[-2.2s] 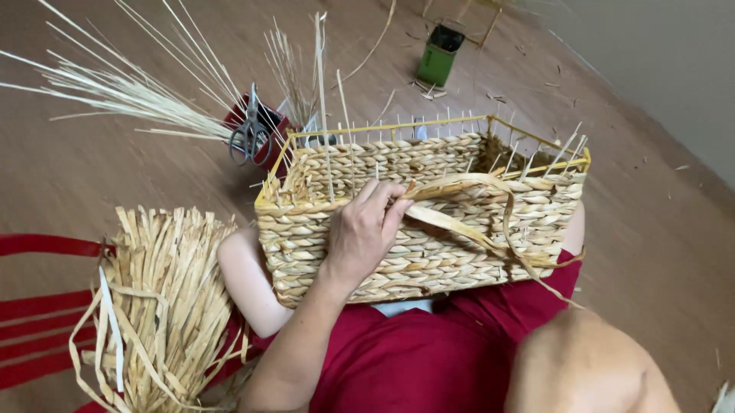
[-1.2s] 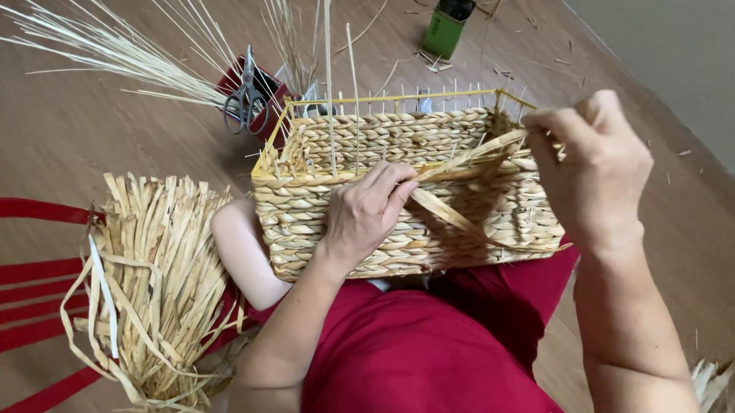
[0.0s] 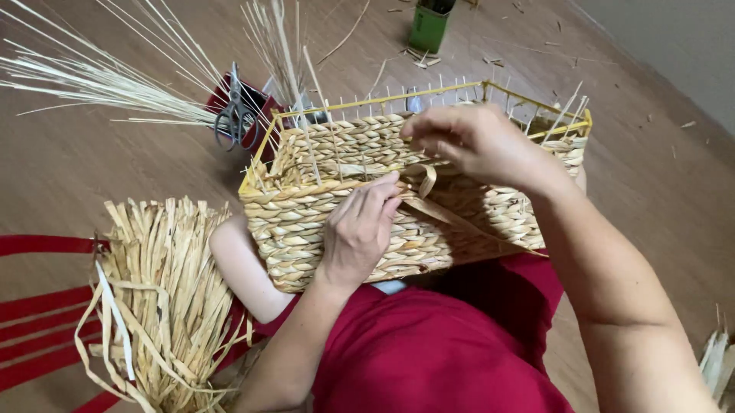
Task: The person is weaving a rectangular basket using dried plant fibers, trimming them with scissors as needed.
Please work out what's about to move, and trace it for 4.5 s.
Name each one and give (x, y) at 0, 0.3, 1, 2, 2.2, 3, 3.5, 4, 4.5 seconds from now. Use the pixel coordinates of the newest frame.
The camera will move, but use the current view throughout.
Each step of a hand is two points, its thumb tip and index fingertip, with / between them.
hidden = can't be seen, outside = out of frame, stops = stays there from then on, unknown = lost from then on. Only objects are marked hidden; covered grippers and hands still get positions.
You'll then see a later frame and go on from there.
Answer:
long tan dried fiber strand: (427, 176) (388, 173) (422, 150) (395, 157) (412, 165) hidden hidden hidden hidden
long pale tapered fiber strand: (471, 228) (473, 229) (475, 233) (475, 242) (475, 242) (469, 246) (476, 241) (475, 249) (476, 257)
left hand: (395, 199)/(392, 188) (394, 205)/(389, 195) (393, 190)/(386, 179) (394, 192)/(378, 176) (393, 191)/(378, 177) (480, 365)/(484, 335) (382, 199)/(385, 179) (394, 193)/(398, 173) (393, 180)/(383, 175)
right hand: (417, 153)/(403, 140) (393, 167)/(381, 168) (438, 119)/(421, 118) (437, 179)/(405, 174) (433, 168)/(421, 168) (478, 128)/(465, 117) (441, 151)/(418, 145) (442, 159)/(435, 159) (466, 157)/(457, 158)

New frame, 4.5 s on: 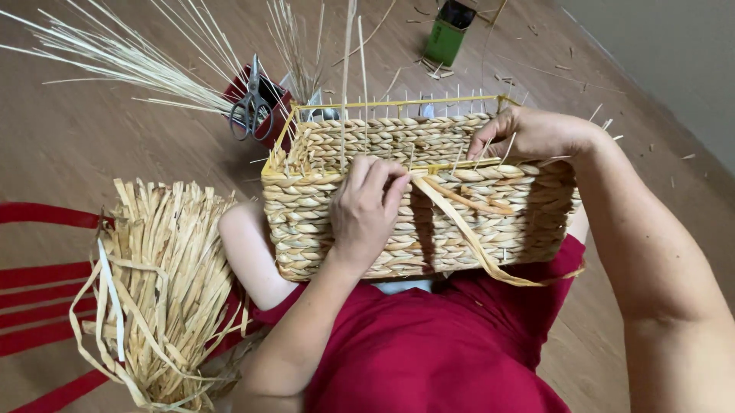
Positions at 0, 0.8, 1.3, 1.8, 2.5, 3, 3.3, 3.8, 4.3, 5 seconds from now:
long tan dried fiber strand: hidden hidden (467, 161) (462, 200) (535, 197) (507, 178) hidden hidden hidden hidden
long pale tapered fiber strand: (485, 260) (488, 265) (488, 265) (488, 265) (466, 236) (449, 209) (469, 178) (514, 195) (500, 181) (490, 179)
left hand: (407, 178)/(397, 173) (467, 177)/(479, 149) (429, 187)/(422, 163) (489, 244)/(512, 225) (416, 180)/(421, 165) (427, 197)/(431, 182) (432, 193)/(435, 176) (412, 174)/(416, 156) (420, 175)/(426, 156) (448, 177)/(455, 167)
right hand: (479, 163)/(469, 164) (467, 152)/(456, 158) (509, 62)/(501, 72) (450, 210)/(458, 156) (548, 228)/(517, 200) (455, 233)/(475, 187) (475, 191)/(480, 180) (477, 167)/(481, 117) (442, 191)/(441, 177) (500, 189)/(517, 176)

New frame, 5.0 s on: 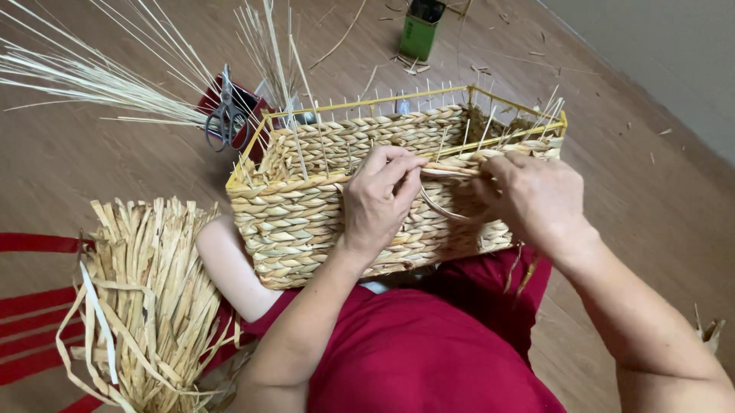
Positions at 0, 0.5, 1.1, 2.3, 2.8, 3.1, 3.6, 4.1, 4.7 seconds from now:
long pale tapered fiber strand: (465, 172) (509, 173) (571, 223) (495, 213) (460, 192) (573, 181) (604, 191) (591, 211) (550, 200)
left hand: (419, 173)/(424, 163) (413, 169)/(419, 159) (424, 172)/(422, 163) (442, 171)/(450, 154) (440, 168)/(439, 153) (461, 182)/(455, 166) (448, 162)/(450, 151) (462, 173)/(459, 158) (459, 164)/(454, 160)
right hand: (473, 181)/(488, 167) (517, 200)/(527, 182) (461, 181)/(458, 160) (493, 174)/(509, 170) (469, 201)/(482, 181) (472, 182)/(483, 173) (465, 181)/(465, 171) (476, 178)/(479, 129) (474, 171)/(474, 158)

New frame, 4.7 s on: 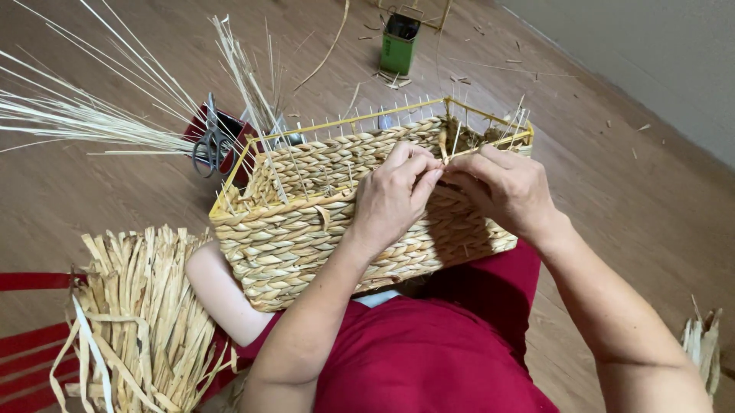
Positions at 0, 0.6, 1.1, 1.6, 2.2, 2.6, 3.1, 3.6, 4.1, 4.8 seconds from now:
long pale tapered fiber strand: (529, 203) (491, 194) (473, 183) (457, 172) (531, 116) (542, 138) (478, 207) (464, 196) (558, 136) (557, 144)
left hand: (439, 173)/(434, 169) (415, 171)/(413, 150) (436, 173)/(434, 164) (425, 174)/(423, 168) (437, 174)/(431, 171) (437, 173)/(438, 168) (456, 175)/(461, 169) (446, 183)/(444, 160) (462, 175)/(455, 170) (459, 171)/(458, 163)
right hand: (454, 178)/(453, 166) (614, 120)/(641, 99) (480, 176)/(483, 148) (460, 185)/(474, 178) (476, 184)/(477, 171) (458, 187)/(461, 176) (492, 184)/(506, 174) (482, 204)/(493, 195) (493, 176)/(498, 166) (497, 172)/(500, 143)

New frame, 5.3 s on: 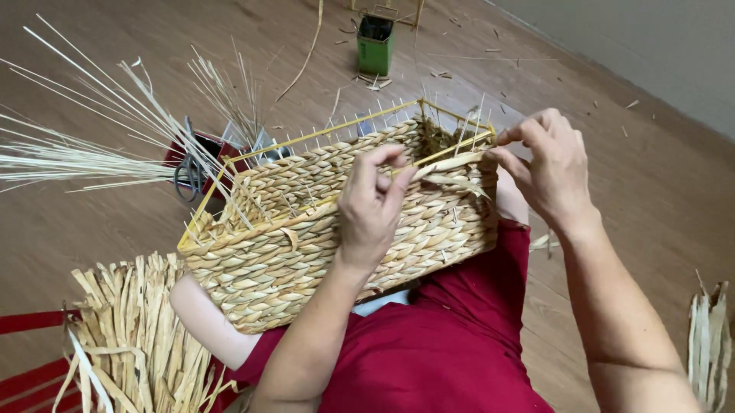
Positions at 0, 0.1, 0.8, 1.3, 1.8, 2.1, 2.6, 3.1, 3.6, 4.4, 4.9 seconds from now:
rectangular woven basket with yellow wire frame: (341, 217) (341, 219) (343, 219) (344, 219) (339, 221) (347, 215) (354, 223) (339, 242) (346, 228) stops
long pale tapered fiber strand: (459, 181) (455, 186) (507, 102) (489, 220) (501, 204) (495, 205) stops
short dried fiber strip: hidden hidden hidden hidden hidden hidden hidden hidden (131, 309) (30, 304) (440, 283)
left hand: (416, 173)/(411, 159) (414, 177)/(402, 160) (438, 170)/(436, 159) (448, 164)/(447, 159) (431, 167)/(436, 147) (234, 266)/(210, 254) (206, 287)/(198, 265) (194, 288)/(193, 269) (154, 302)/(148, 299) (58, 319)/(70, 308) (415, 296)/(414, 285)
right hand: (486, 162)/(505, 153) (482, 175)/(499, 163) (472, 160)/(471, 136) (482, 168)/(483, 145) (489, 156)/(501, 149) (498, 173)/(489, 161) (502, 198)/(486, 181) (486, 223)/(480, 192) (500, 212)/(493, 198) (539, 193)/(534, 181) (460, 279)/(453, 252)

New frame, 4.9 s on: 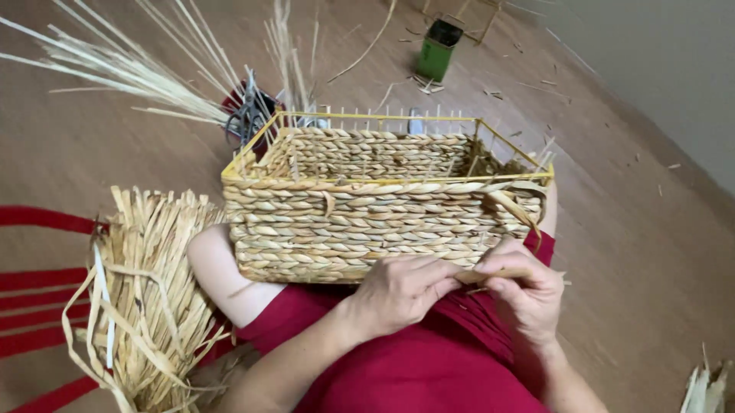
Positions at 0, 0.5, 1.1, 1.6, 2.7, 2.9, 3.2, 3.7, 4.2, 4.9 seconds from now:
rectangular woven basket with yellow wire frame: (385, 201) (368, 205) (361, 201) (363, 197) (362, 202) (372, 202) (374, 199) (374, 205) (376, 204) (366, 205)
long pale tapered fiber strand: (523, 216) (513, 226) (507, 227) (493, 214) (509, 243) (516, 252) (519, 242) (578, 241) (531, 210) (590, 233)
short dried fiber strip: (477, 276) outside (505, 190) (522, 193) (532, 195) (545, 199) (544, 187) (556, 198) hidden hidden
left hand: (452, 282)/(453, 272) (487, 209)/(492, 187) (475, 202)/(485, 192) (489, 181)/(485, 174) (507, 185)/(508, 182) (531, 199)/(545, 185) (508, 189)/(512, 173) (528, 197)/(529, 190) (537, 222)/(537, 212) (532, 219)/(535, 204)
right hand: (495, 278)/(493, 251) (682, 223)/(678, 220) (509, 190)/(511, 175) (511, 218)/(526, 210) (540, 207)/(546, 185) (551, 205)/(554, 192) (554, 196)/(563, 188) (571, 229)/(573, 210) (545, 193)/(554, 186) (546, 193)/(556, 185)

